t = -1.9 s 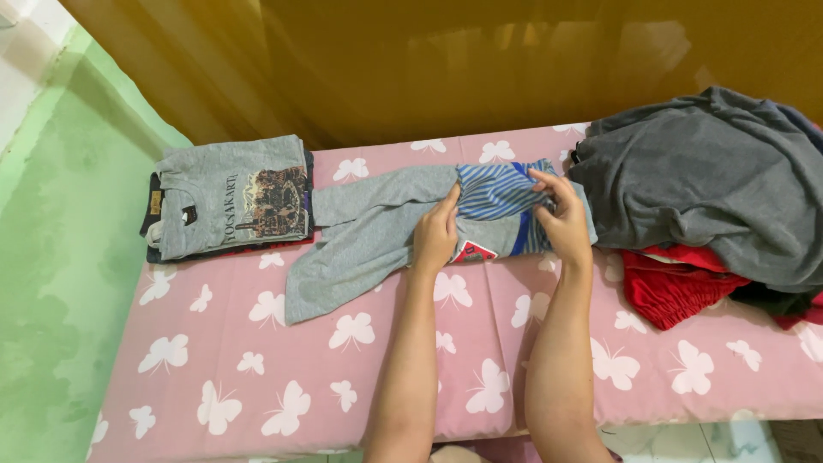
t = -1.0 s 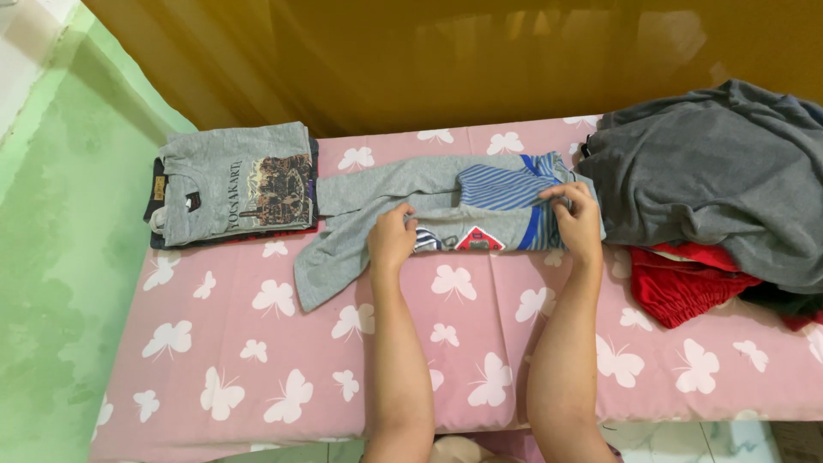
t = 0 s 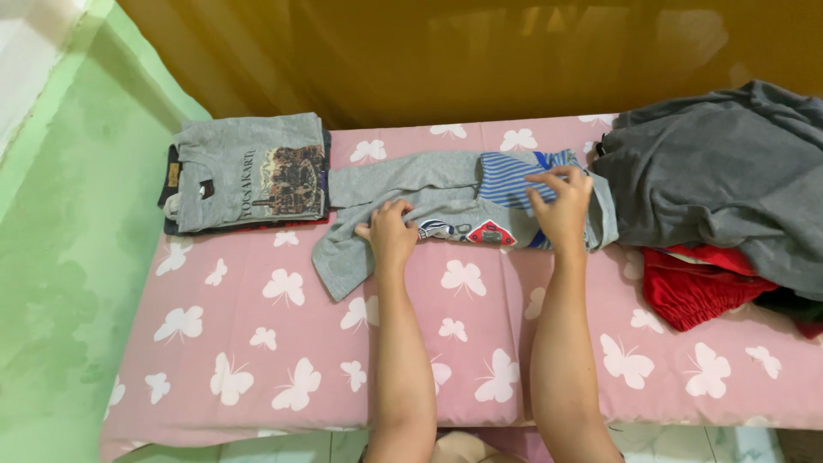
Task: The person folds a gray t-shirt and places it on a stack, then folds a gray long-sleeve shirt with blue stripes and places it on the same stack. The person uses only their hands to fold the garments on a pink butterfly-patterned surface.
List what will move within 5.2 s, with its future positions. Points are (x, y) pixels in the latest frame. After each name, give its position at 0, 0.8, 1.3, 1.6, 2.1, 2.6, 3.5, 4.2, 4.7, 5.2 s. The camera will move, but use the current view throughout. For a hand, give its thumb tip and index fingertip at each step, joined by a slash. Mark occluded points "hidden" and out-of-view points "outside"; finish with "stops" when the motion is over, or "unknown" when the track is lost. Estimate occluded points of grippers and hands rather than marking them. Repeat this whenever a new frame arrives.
left hand: (409, 225)/(412, 213) (360, 239)/(352, 233) (344, 251)/(338, 231) (346, 259)/(333, 244) (300, 224)/(298, 221) (294, 216)/(293, 213) (427, 252)/(423, 236) (414, 237)/(412, 233) (297, 240)/(288, 238) (305, 250)/(297, 237)
right hand: (529, 191)/(527, 179) (368, 224)/(366, 223) (373, 205)/(379, 203) (373, 203)/(384, 202) (379, 206)/(391, 206) (390, 206)/(411, 206) (449, 211)/(448, 204) (449, 208)/(448, 204) (353, 207)/(350, 200) (326, 206)/(323, 200)

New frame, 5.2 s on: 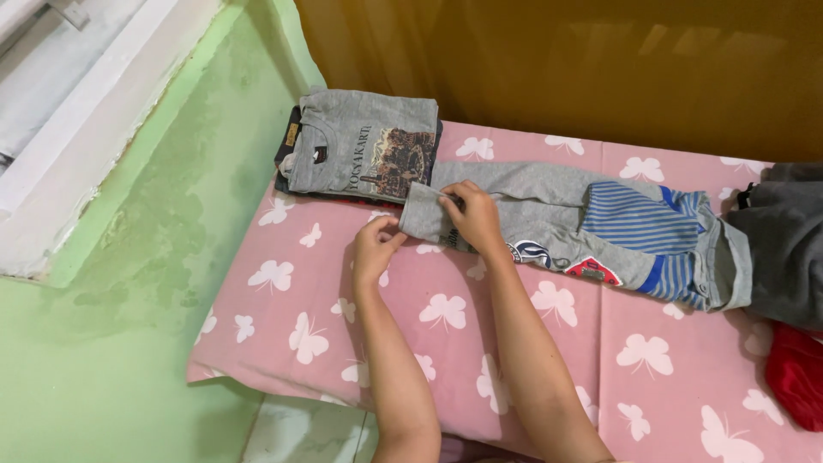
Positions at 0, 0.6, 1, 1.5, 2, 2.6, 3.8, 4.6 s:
left hand: (405, 236)/(399, 221) (413, 228)/(409, 213) (413, 221)/(406, 220) (472, 210)/(472, 207) (605, 228)/(595, 207) (596, 223)/(629, 190) (629, 225)/(649, 211) (721, 313)/(710, 246)
right hand: (441, 200)/(440, 192) (449, 192)/(449, 186) (448, 206)/(453, 196) (517, 191)/(513, 186) (713, 221)/(723, 210) (698, 238)/(694, 192) (752, 244)/(749, 223) (722, 254)/(739, 249)

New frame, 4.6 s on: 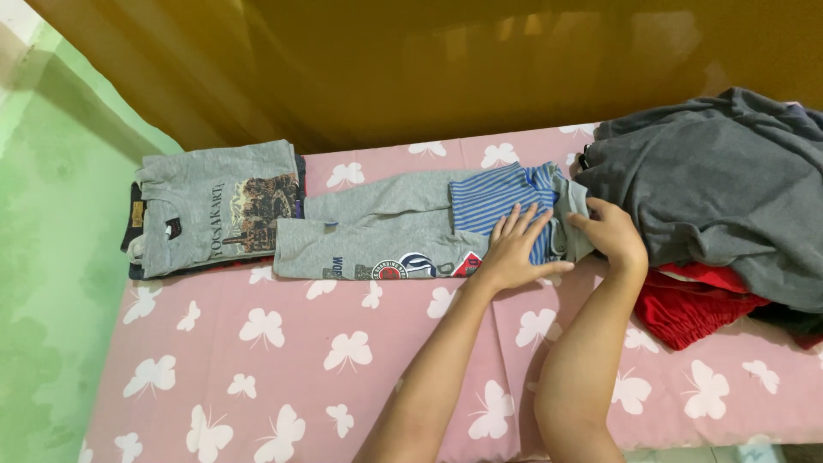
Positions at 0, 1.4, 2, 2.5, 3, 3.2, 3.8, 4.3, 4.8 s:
gray polo shirt with blue stripes: (438, 226) (474, 234) (491, 240) (453, 235) (413, 240) (406, 240) (407, 240) stops
left hand: (570, 271)/(550, 212) (616, 232)/(610, 209) (595, 216)/(572, 171) (419, 207)/(432, 185) (334, 246)/(343, 219) (311, 248)/(315, 226) (375, 220)/(378, 203) (427, 225)/(415, 204) (411, 213)/(403, 197)
right hand: (564, 214)/(580, 204) (650, 175)/(600, 185) (631, 175)/(583, 156) (462, 206)/(437, 186) (373, 263)/(367, 224) (365, 268)/(358, 233) (428, 206)/(429, 193) (432, 211)/(438, 191) (430, 213)/(435, 191)

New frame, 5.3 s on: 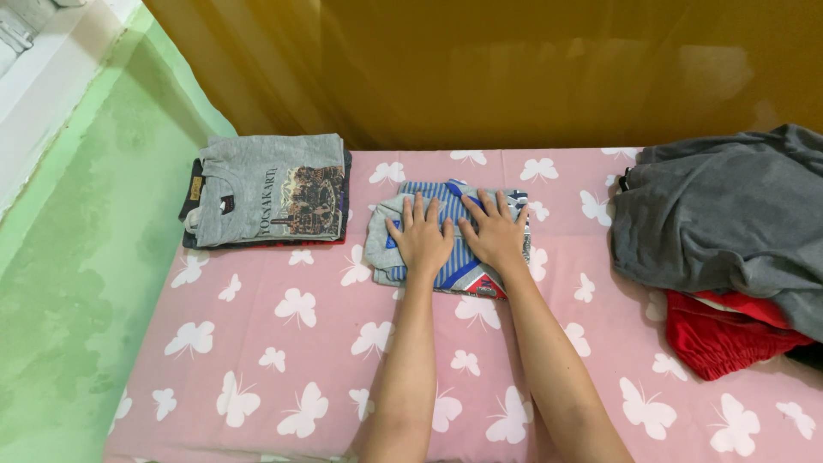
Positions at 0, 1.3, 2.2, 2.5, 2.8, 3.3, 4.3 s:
gray polo shirt with blue stripes: (450, 238) (449, 238) (455, 238) (452, 240) (450, 241) (428, 218) (244, 179)
left hand: (447, 218)/(436, 200) (392, 240)/(366, 218) (409, 240)/(396, 209) (407, 243)/(411, 215) (402, 243)/(401, 208) (366, 233)/(366, 191) (175, 191)/(171, 152)
right hand: (460, 219)/(462, 199) (505, 211)/(507, 205) (492, 226)/(489, 208) (495, 242)/(488, 208) (499, 246)/(490, 209) (480, 225)/(476, 179) (289, 191)/(283, 140)

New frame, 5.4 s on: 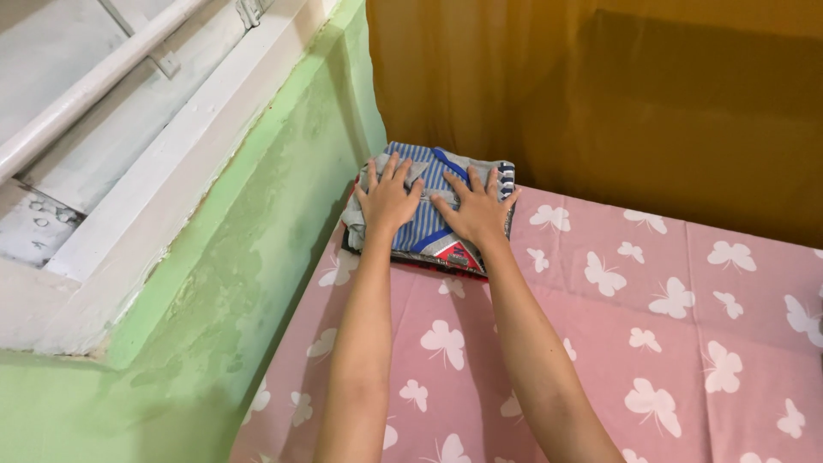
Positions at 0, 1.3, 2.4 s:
gray polo shirt with blue stripes: (433, 206) (436, 225) (436, 225)
left hand: (422, 179)/(410, 162) (558, 271)/(569, 264) (806, 402)/(815, 404)
right hand: (434, 198)/(443, 175) (604, 267)/(591, 265) outside

